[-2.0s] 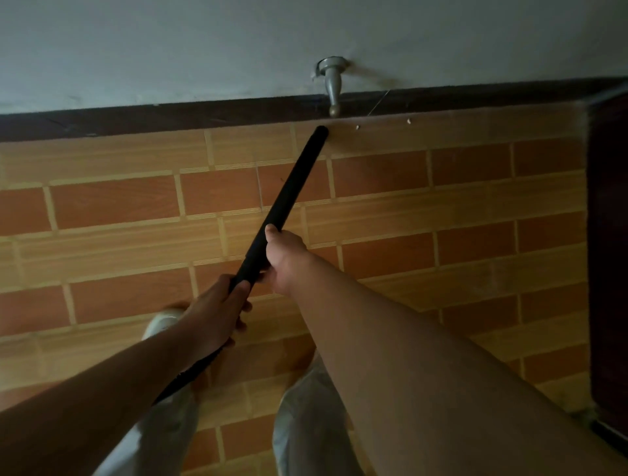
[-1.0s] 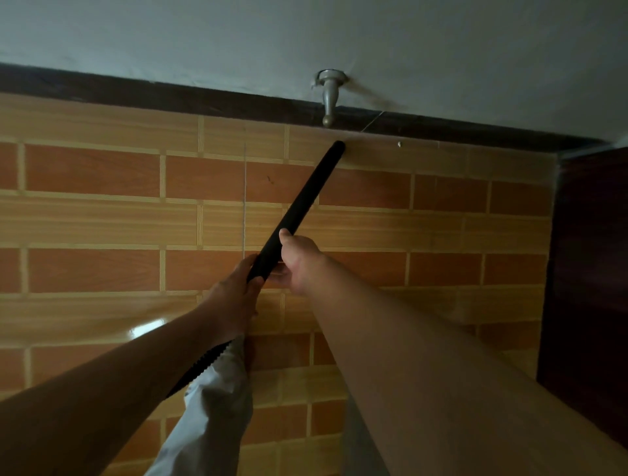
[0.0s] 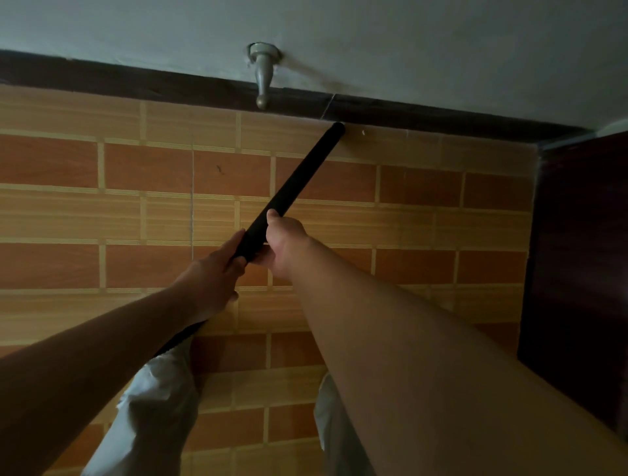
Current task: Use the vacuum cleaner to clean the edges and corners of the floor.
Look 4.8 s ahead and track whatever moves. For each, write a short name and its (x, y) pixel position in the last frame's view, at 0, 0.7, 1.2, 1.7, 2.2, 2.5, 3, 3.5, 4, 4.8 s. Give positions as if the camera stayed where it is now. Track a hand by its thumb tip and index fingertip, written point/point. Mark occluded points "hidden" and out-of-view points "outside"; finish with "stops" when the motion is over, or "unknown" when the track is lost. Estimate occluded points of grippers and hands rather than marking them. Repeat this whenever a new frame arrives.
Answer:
black vacuum wand with hose: (281, 203) (323, 217) (370, 208) (400, 207) (424, 206) (444, 208) (470, 212) (497, 208) (507, 212) (511, 208)
left hand: (243, 257)/(243, 224) (293, 268)/(291, 238) (343, 256)/(344, 228) (379, 263)/(373, 223) (399, 257)/(395, 218) (422, 257)/(423, 219) (447, 258)/(445, 222) (475, 251)/(476, 216) (486, 256)/(486, 220) (487, 249)/(486, 216)
right hand: (266, 212)/(260, 230) (311, 227)/(300, 240) (353, 217)/(341, 232) (384, 214)/(372, 228) (408, 213)/(394, 226) (425, 215)/(409, 226) (453, 218)/(436, 228) (480, 215)/(462, 224) (491, 220)/(473, 228) (495, 215)/(475, 224)

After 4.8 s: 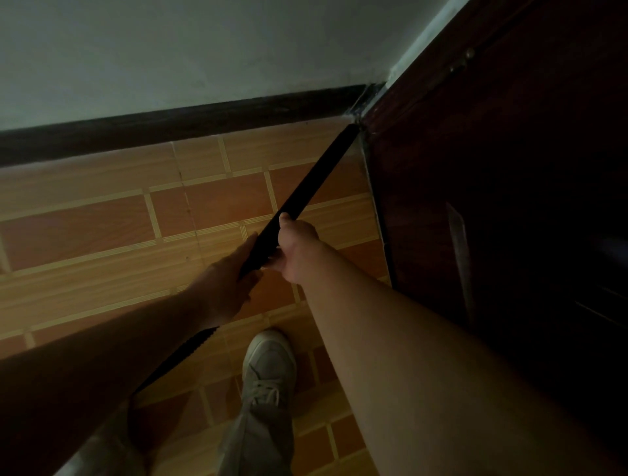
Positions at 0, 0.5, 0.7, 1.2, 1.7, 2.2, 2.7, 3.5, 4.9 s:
black vacuum wand with hose: (292, 206) (285, 206) (276, 217) (233, 232) (168, 259) (79, 286) (21, 299) outside outside
left hand: (258, 270)/(253, 226) (253, 272)/(247, 229) (245, 286)/(239, 243) (212, 311)/(199, 265) (149, 348)/(132, 300) (63, 387)/(40, 334) (10, 405)/outside outside outside
right hand: (280, 219)/(273, 233) (271, 218)/(268, 233) (263, 229)/(260, 245) (224, 244)/(226, 260) (164, 274)/(169, 290) (84, 302)/(99, 317) (37, 319)/(55, 317) outside outside

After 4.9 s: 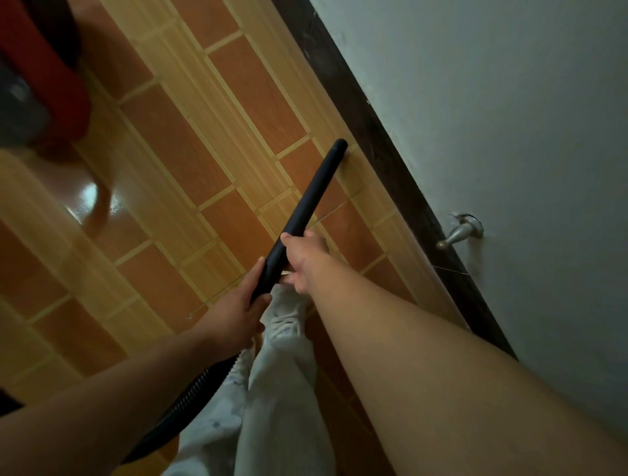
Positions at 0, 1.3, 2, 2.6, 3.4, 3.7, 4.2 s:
black vacuum wand with hose: (297, 224) (233, 118) (222, 99) (243, 156) (295, 228) (313, 238) (346, 262)
left hand: (271, 294)/(263, 252) (214, 184)/(200, 146) (200, 164)/(187, 126) (196, 213)/(200, 175) (236, 273)/(253, 233) (257, 277)/(276, 239) (289, 292)/(312, 257)
right hand: (280, 240)/(289, 236) (220, 139)/(230, 140) (210, 121)/(223, 123) (229, 170)/(239, 174) (277, 237)/(280, 239) (296, 249)/(297, 250) (325, 268)/(329, 271)

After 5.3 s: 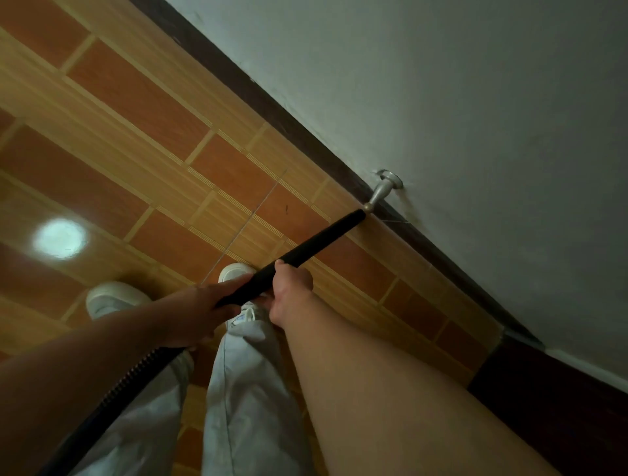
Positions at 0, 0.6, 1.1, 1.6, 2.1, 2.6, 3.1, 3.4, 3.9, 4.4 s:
black vacuum wand with hose: (292, 259) (339, 289) (378, 318) (416, 333) (443, 348) (469, 362) (481, 369) (478, 368) (456, 359) (420, 345)
left hand: (239, 302)/(254, 265) (295, 331)/(311, 296) (340, 356)/(355, 324) (378, 365)/(392, 335) (412, 376)/(428, 349) (440, 385)/(457, 362) (454, 388)/(470, 368) (453, 388)/(468, 366) (423, 392)/(437, 362) (390, 394)/(397, 357)
right hand: (273, 266)/(279, 270) (319, 289)/(318, 292) (357, 314)/(353, 315) (397, 331)/(390, 330) (425, 346)/(417, 343) (447, 358)/(439, 353) (461, 364)/(451, 359) (457, 362)/(449, 359) (438, 358)/(442, 347) (402, 348)/(412, 333)

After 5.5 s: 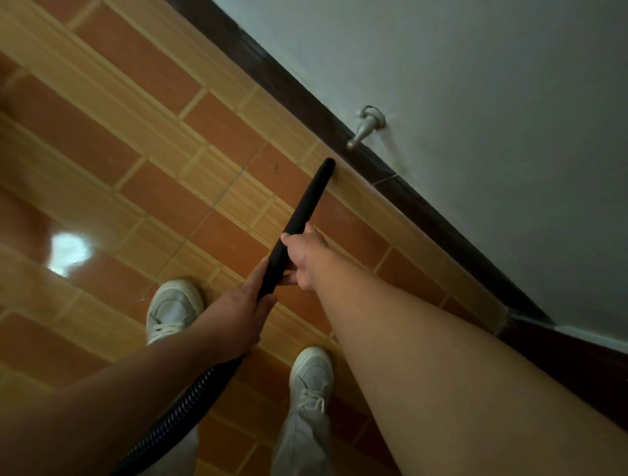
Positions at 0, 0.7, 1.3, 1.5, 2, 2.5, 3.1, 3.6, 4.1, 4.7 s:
black vacuum wand with hose: (296, 225) (229, 160) (48, 2) outside outside hidden hidden hidden outside hidden
left hand: (275, 294)/(267, 252) (225, 234)/(205, 193) (80, 132)/(68, 103) outside outside outside unknown
right hand: (280, 240)/(299, 225) (222, 180)/(235, 183) (75, 74)/(110, 44) outside outside outside unknown

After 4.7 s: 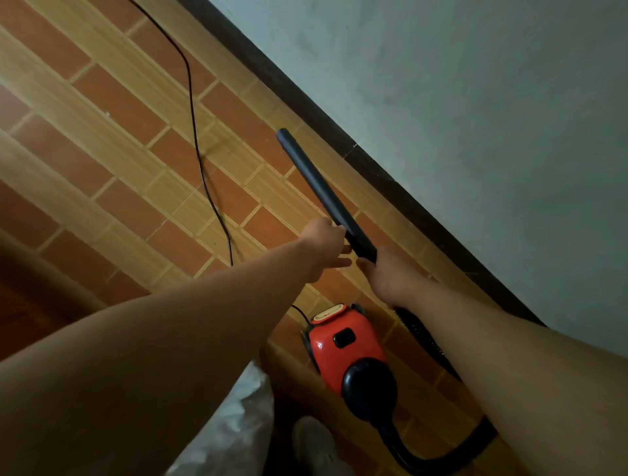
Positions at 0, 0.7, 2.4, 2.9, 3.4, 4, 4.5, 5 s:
black vacuum wand with hose: (331, 201) hidden (381, 222) (400, 238) (397, 238) (344, 190) (313, 153) (303, 180)

